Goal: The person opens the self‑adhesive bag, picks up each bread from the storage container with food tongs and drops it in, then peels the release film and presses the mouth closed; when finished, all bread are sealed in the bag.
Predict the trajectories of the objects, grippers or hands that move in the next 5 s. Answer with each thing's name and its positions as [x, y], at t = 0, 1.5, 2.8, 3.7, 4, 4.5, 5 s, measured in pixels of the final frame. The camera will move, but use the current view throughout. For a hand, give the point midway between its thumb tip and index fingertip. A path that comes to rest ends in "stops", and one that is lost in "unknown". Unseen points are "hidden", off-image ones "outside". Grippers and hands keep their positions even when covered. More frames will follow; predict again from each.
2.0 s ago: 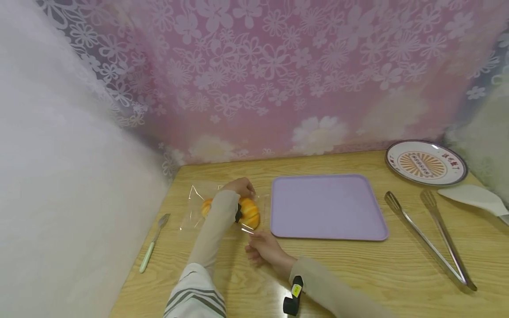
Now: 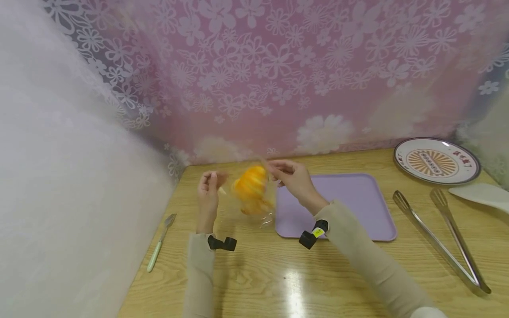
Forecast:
clear plastic bag of bread: [251, 190] [245, 192] [247, 194] [247, 206] [246, 204] [247, 204] [247, 209]
left hand: [221, 173] [217, 177] [220, 178] [213, 178] [209, 179] [211, 178] [218, 176]
right hand: [275, 165] [265, 176] [271, 174] [275, 174] [280, 174] [283, 165] [221, 173]

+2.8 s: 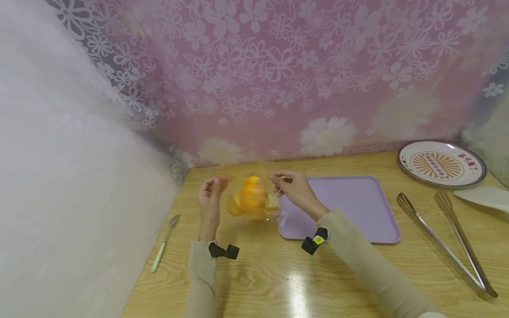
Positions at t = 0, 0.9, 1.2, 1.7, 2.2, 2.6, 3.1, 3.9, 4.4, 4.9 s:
clear plastic bag of bread: [251, 195] [250, 207] [249, 205] [250, 205] [250, 210] stops
left hand: [224, 179] [217, 179] [213, 180] [215, 179] [221, 176] [223, 179] [223, 179] [226, 179] stops
right hand: [274, 175] [278, 175] [283, 176] [286, 166] [224, 174] [222, 176] [224, 177] [227, 177] [230, 177] [235, 172]

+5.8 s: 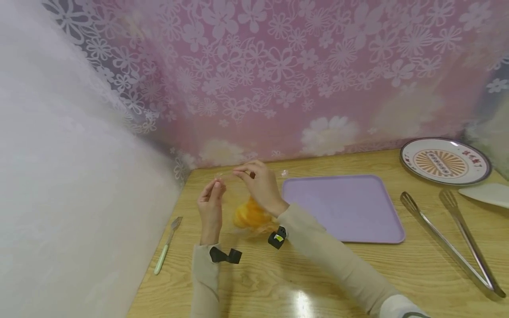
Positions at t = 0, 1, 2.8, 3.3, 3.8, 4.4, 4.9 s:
thin clear release film strip: [229, 174] [243, 170] hidden [307, 240] [292, 263] stops
right hand: [238, 172] [252, 167] [385, 167] [330, 237] [345, 261] [299, 180] [288, 173]

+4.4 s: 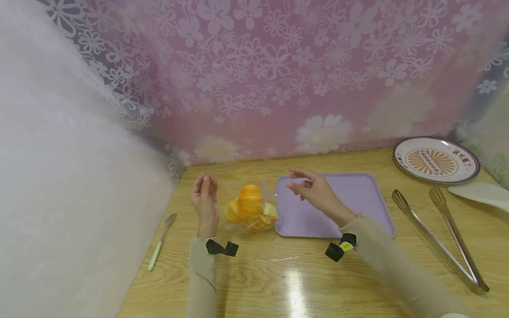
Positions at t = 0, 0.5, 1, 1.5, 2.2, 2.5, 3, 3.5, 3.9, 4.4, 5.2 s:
left hand: [212, 175] [214, 179] [211, 179] [216, 182] [215, 182] [216, 185] [215, 186] [219, 186] [217, 182] [228, 184] [222, 182]
right hand: [294, 177] [283, 170] [284, 173] [284, 170] [286, 172] [288, 172] [287, 175] [284, 176] [289, 175] [274, 172] [245, 186]

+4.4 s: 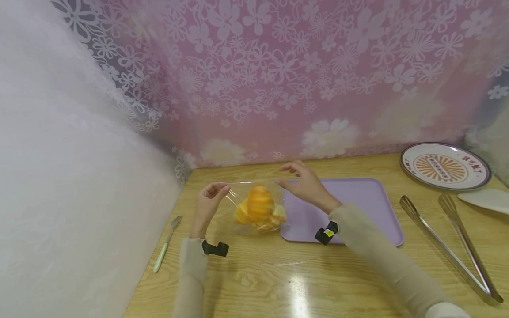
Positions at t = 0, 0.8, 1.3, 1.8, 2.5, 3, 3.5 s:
clear plastic bag of bread: [258, 207] [253, 209] [252, 208] [253, 207] [253, 207] [249, 216] hidden
left hand: [235, 187] [229, 185] [225, 183] stops
right hand: [281, 176] [251, 189] [275, 187] [284, 184] stops

